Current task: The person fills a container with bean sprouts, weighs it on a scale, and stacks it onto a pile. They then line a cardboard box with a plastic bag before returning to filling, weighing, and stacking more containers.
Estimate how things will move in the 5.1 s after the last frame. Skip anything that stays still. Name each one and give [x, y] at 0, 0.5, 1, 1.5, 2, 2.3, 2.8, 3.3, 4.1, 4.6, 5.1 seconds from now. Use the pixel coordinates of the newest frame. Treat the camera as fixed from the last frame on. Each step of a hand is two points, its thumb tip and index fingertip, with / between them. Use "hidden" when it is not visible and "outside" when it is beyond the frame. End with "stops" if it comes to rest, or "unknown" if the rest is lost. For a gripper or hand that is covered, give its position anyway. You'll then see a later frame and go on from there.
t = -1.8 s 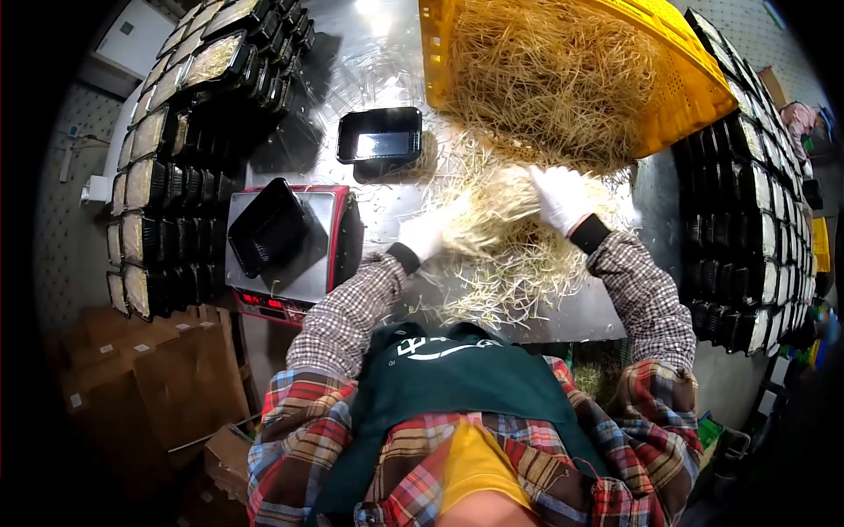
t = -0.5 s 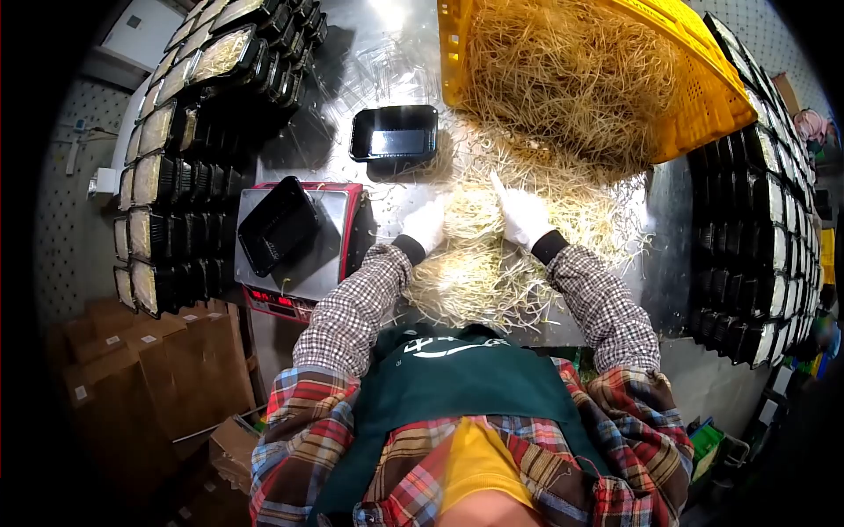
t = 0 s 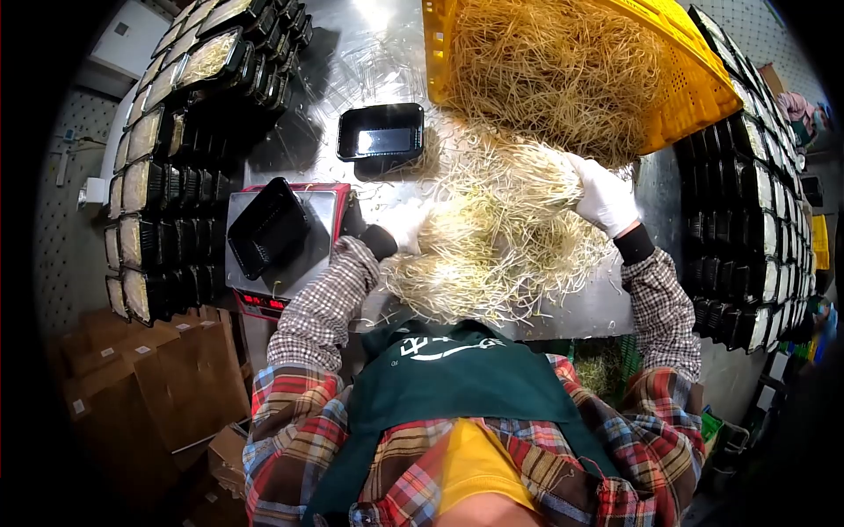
black plastic tray: [266, 228] [266, 228] [266, 228] [266, 228] [266, 228] [266, 228] [274, 222] [318, 168] [298, 230] [292, 232] [289, 239]
bunch of bean sprouts: [459, 221] [458, 206] [469, 208] [443, 204] [428, 211] [425, 194] [443, 159] [520, 143] [272, 239] [266, 247] [268, 256]
left hand: [422, 223]/[431, 204] [440, 235]/[433, 172] [431, 229]/[435, 204] [413, 236]/[405, 198] [427, 223]/[407, 211] [384, 235]/[380, 213] [243, 249]/[227, 250] [270, 188]/[260, 150] [271, 256]/[248, 214] [266, 262]/[246, 214] [250, 227]/[241, 201]
right hand: [576, 189]/[562, 157] [487, 231]/[481, 164] [548, 187]/[554, 184] [480, 203]/[479, 159] [437, 245]/[432, 175] [434, 224]/[441, 155] [457, 190]/[466, 137] [531, 188]/[516, 148] [265, 252]/[247, 231] [271, 256]/[242, 230] [252, 244]/[246, 218]

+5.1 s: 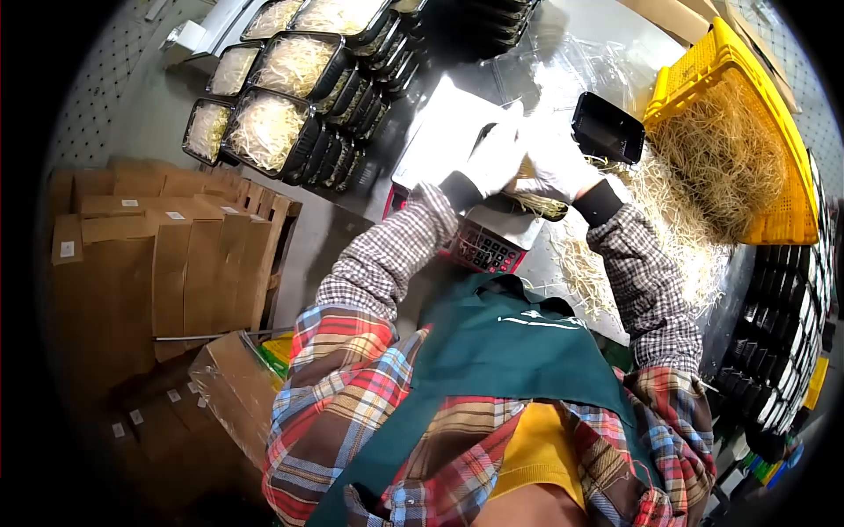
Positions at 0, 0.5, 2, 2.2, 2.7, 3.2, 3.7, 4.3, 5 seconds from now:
left hand: [524, 139]/[518, 108] [531, 161]/[536, 143] [512, 197]/[543, 147] [482, 186]/[519, 127] [531, 188]/[557, 153] [506, 182]/[530, 141] [507, 205]/[505, 129] [531, 173]/[548, 150] [485, 139]/[494, 110]
right hand: [517, 156]/[519, 128] [590, 184]/[588, 171] [563, 202]/[573, 157] [573, 223]/[604, 169] [566, 201]/[563, 192] [670, 196]/[669, 185] [561, 196]/[575, 156] [546, 187]/[550, 151] [568, 214]/[589, 179]

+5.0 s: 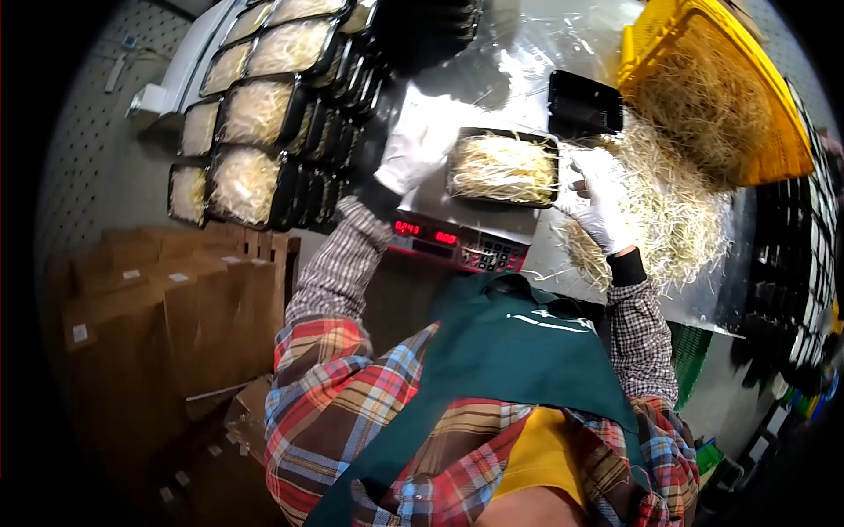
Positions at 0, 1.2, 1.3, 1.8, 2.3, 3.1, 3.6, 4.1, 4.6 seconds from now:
clear plastic lid: hidden hidden hidden hidden hidden hidden [528, 47] [521, 89] [506, 168]
bunch of bean sprouts: [504, 167] [522, 170] [523, 169] [513, 171] [511, 167] stops
left hand: [459, 145]/[461, 114] [518, 172]/[526, 147] [508, 165]/[511, 143] [508, 166]/[513, 136] [498, 179]/[508, 136] [407, 174]/[409, 158] [345, 260]/[371, 256] [456, 136]/[412, 92] [458, 122]/[456, 117]
right hand: [559, 201]/[573, 161] [614, 165]/[614, 160] [628, 158]/[629, 151] [522, 166]/[537, 128] [524, 176]/[535, 136] [576, 78]/[576, 74] [546, 72]/[550, 69] [629, 65]/[622, 48] [545, 143]/[544, 134]

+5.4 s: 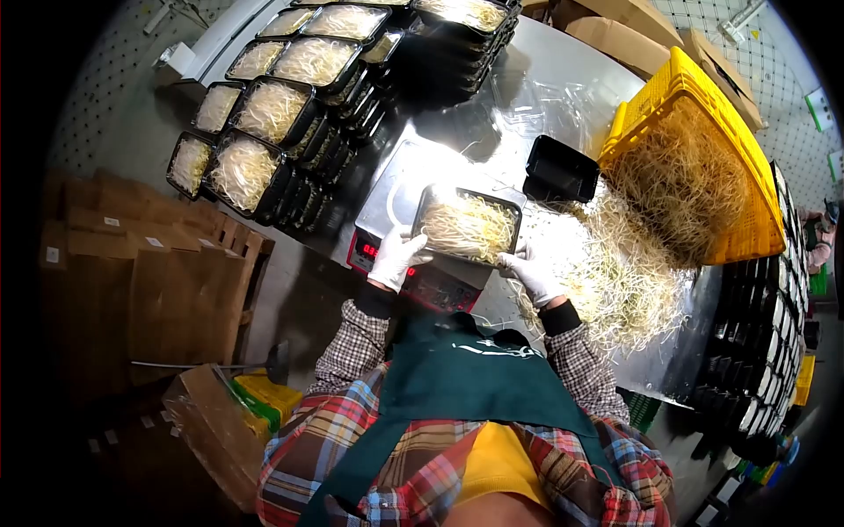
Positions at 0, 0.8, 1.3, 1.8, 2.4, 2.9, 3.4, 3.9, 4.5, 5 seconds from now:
black plastic tray: [467, 225] [433, 45] [420, 104] [427, 109] stops
clear plastic lid: [467, 223] [432, 42] [419, 103] [427, 108] [434, 106] stops
bunch of bean sprouts: [467, 225] [433, 45] [420, 104] [427, 109] stops
bunch of bean sprouts: hidden hidden hidden hidden hidden [562, 295] [559, 293] [573, 284] [587, 300] [597, 295]
left hand: [423, 234]/[421, 229] [370, 220]/[370, 208] [416, 141]/[408, 120] [433, 134]/[401, 112] [432, 126]/[402, 105] [479, 157]/[468, 144] [560, 198]/[558, 186] [561, 297]/[586, 258] [577, 296]/[582, 286] [554, 296]/[576, 268]
right hand: [499, 254]/[511, 253] [484, 83]/[487, 81] [483, 133]/[492, 132] [491, 145]/[497, 143] [508, 126]/[516, 121] [599, 145]/[612, 143] [590, 298]/[613, 274] [597, 299]/[608, 262] [622, 301]/[618, 300] [643, 304]/[640, 287]

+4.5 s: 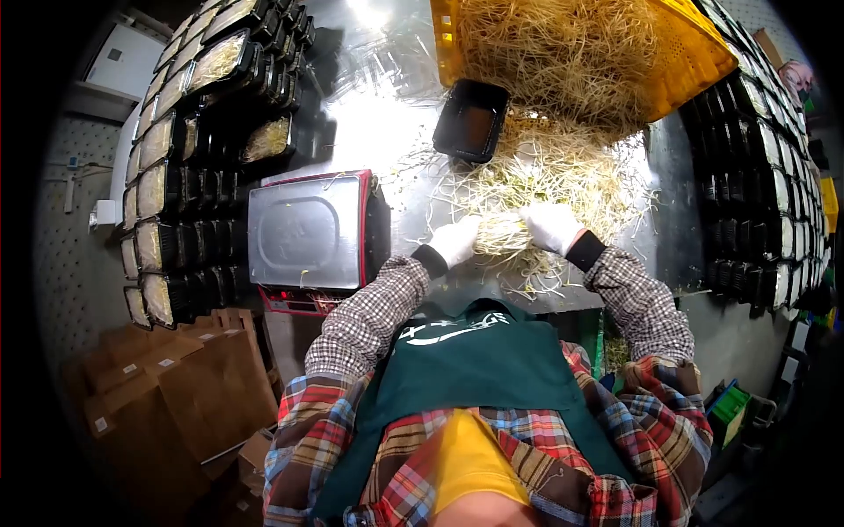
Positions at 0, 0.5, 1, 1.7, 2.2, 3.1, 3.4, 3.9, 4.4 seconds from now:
black plastic tray: [471, 120] [471, 120] [471, 120] [476, 121] [468, 119] [361, 208] [309, 223] stops
bunch of bean sprouts: [501, 233] [506, 225] [450, 217] [467, 207] [563, 169] [357, 209] [306, 228] [318, 226] [320, 226]
left hand: [472, 241]/[476, 226] [444, 254]/[454, 213] [444, 250]/[443, 244] [461, 84]/[464, 70] [467, 81]/[469, 74] [332, 221]/[321, 190] [306, 251]/[263, 217] [309, 229]/[301, 201] [302, 227]/[303, 205]
right hand: [530, 222]/[527, 222] [555, 216]/[541, 197] [463, 254]/[461, 179] [496, 225]/[483, 179] [553, 191]/[553, 166] [355, 213]/[327, 187] [307, 243]/[277, 220] [327, 202]/[318, 193] [320, 184]/[322, 178]

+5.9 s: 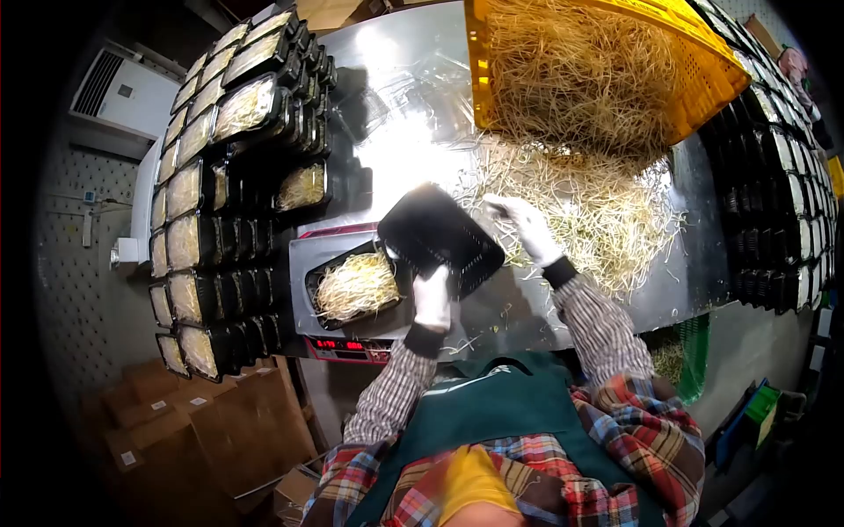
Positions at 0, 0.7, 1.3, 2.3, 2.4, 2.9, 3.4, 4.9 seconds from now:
black plastic tray: [440, 241] [450, 183] stops
bunch of bean sprouts: [600, 224] [600, 224] [636, 189] [642, 226] [647, 232] [618, 249] [617, 257] [510, 229]
left hand: [449, 265]/[447, 251] [460, 200]/[466, 210] [581, 190]/[582, 171] [613, 247]/[616, 209] [618, 245]/[619, 208] [577, 247]/[572, 225] [598, 261]/[588, 237] [606, 212]/[593, 164]
right hand: [495, 213]/[482, 202] [599, 208]/[611, 178] [633, 190]/[624, 155] [634, 252]/[646, 214] [639, 252]/[652, 215] [639, 260]/[658, 238] [622, 268]/[646, 239] [612, 206]/[607, 179]

